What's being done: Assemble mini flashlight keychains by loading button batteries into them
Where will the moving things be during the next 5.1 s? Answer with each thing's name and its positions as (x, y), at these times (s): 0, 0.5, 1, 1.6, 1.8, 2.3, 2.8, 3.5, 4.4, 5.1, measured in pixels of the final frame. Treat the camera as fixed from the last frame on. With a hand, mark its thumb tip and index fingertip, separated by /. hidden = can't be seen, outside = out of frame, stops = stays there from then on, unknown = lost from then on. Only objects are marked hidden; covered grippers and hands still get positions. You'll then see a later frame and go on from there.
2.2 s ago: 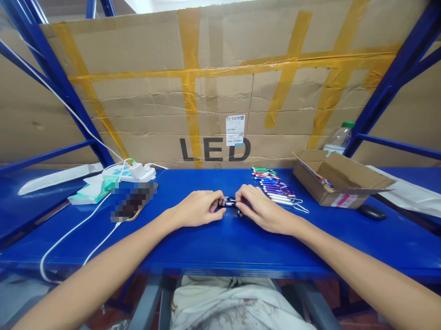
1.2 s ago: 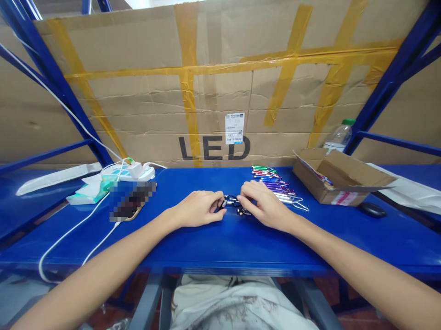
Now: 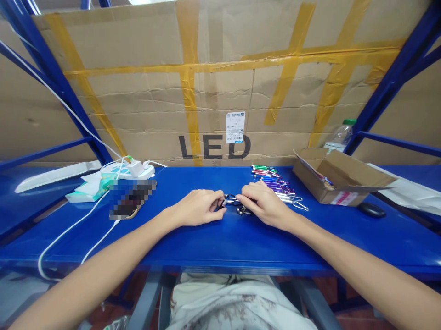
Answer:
black mini flashlight keychain: (228, 200) (228, 200) (228, 200) (227, 201) (226, 202) (225, 207) (224, 209) (224, 201) stops
left hand: (224, 210)/(217, 208) (224, 210)/(217, 209) (225, 211)/(219, 210) (226, 211)/(221, 210) (226, 211)/(223, 209) (222, 212)/(226, 209) (221, 213)/(226, 211) (225, 207)/(228, 204) stops
right hand: (237, 196)/(249, 206) (235, 198)/(247, 207) (237, 193)/(242, 200) (239, 194)/(237, 199) (241, 194)/(234, 197) (241, 194)/(238, 197) (241, 193)/(235, 196) (243, 190)/(238, 196) (242, 190)/(238, 192) (236, 195)/(241, 196)

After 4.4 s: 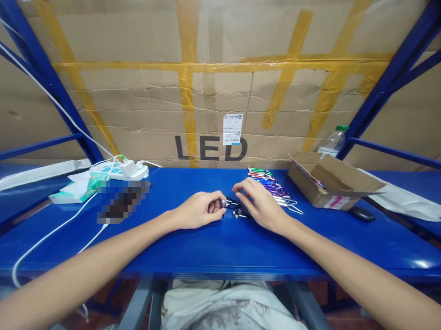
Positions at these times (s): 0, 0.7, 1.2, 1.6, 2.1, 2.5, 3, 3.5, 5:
right hand: (239, 193)/(235, 194) (234, 198)/(238, 198) (236, 196)/(235, 197) (237, 196)/(234, 197) (239, 194)/(236, 199) (236, 196)/(238, 202) (236, 194)/(243, 201) (239, 194)/(237, 198) (238, 195)/(237, 201)

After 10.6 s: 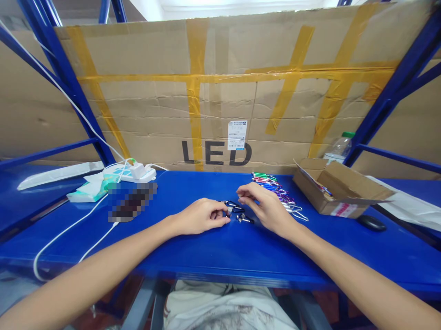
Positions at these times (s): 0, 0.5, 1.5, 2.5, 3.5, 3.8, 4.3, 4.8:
right hand: (242, 196)/(238, 196) (253, 196)/(241, 199) (245, 194)/(245, 192) (249, 190)/(244, 194) (245, 194)/(238, 196) (246, 194)/(240, 199) (245, 197)/(239, 202) (243, 198)/(239, 202)

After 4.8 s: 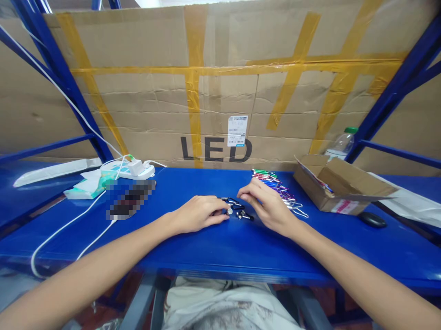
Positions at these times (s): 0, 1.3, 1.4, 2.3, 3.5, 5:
right hand: (244, 195)/(239, 199) (240, 197)/(242, 200) (241, 197)/(242, 201) (238, 204)/(241, 202) (240, 200)/(235, 199) (241, 200)/(240, 199)

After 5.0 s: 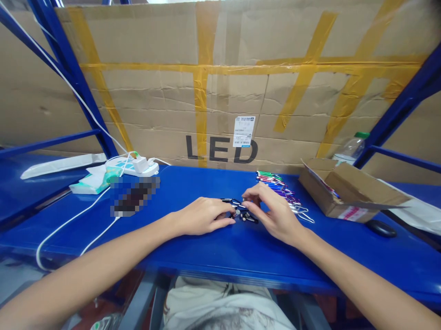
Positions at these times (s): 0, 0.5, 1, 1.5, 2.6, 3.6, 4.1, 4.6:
right hand: (246, 202)/(245, 200) (241, 212)/(234, 209) (239, 214)/(237, 213) (239, 213)/(236, 212) (237, 215)/(237, 214) (237, 214)/(240, 216) (239, 211)/(239, 213) (249, 199)/(248, 203)

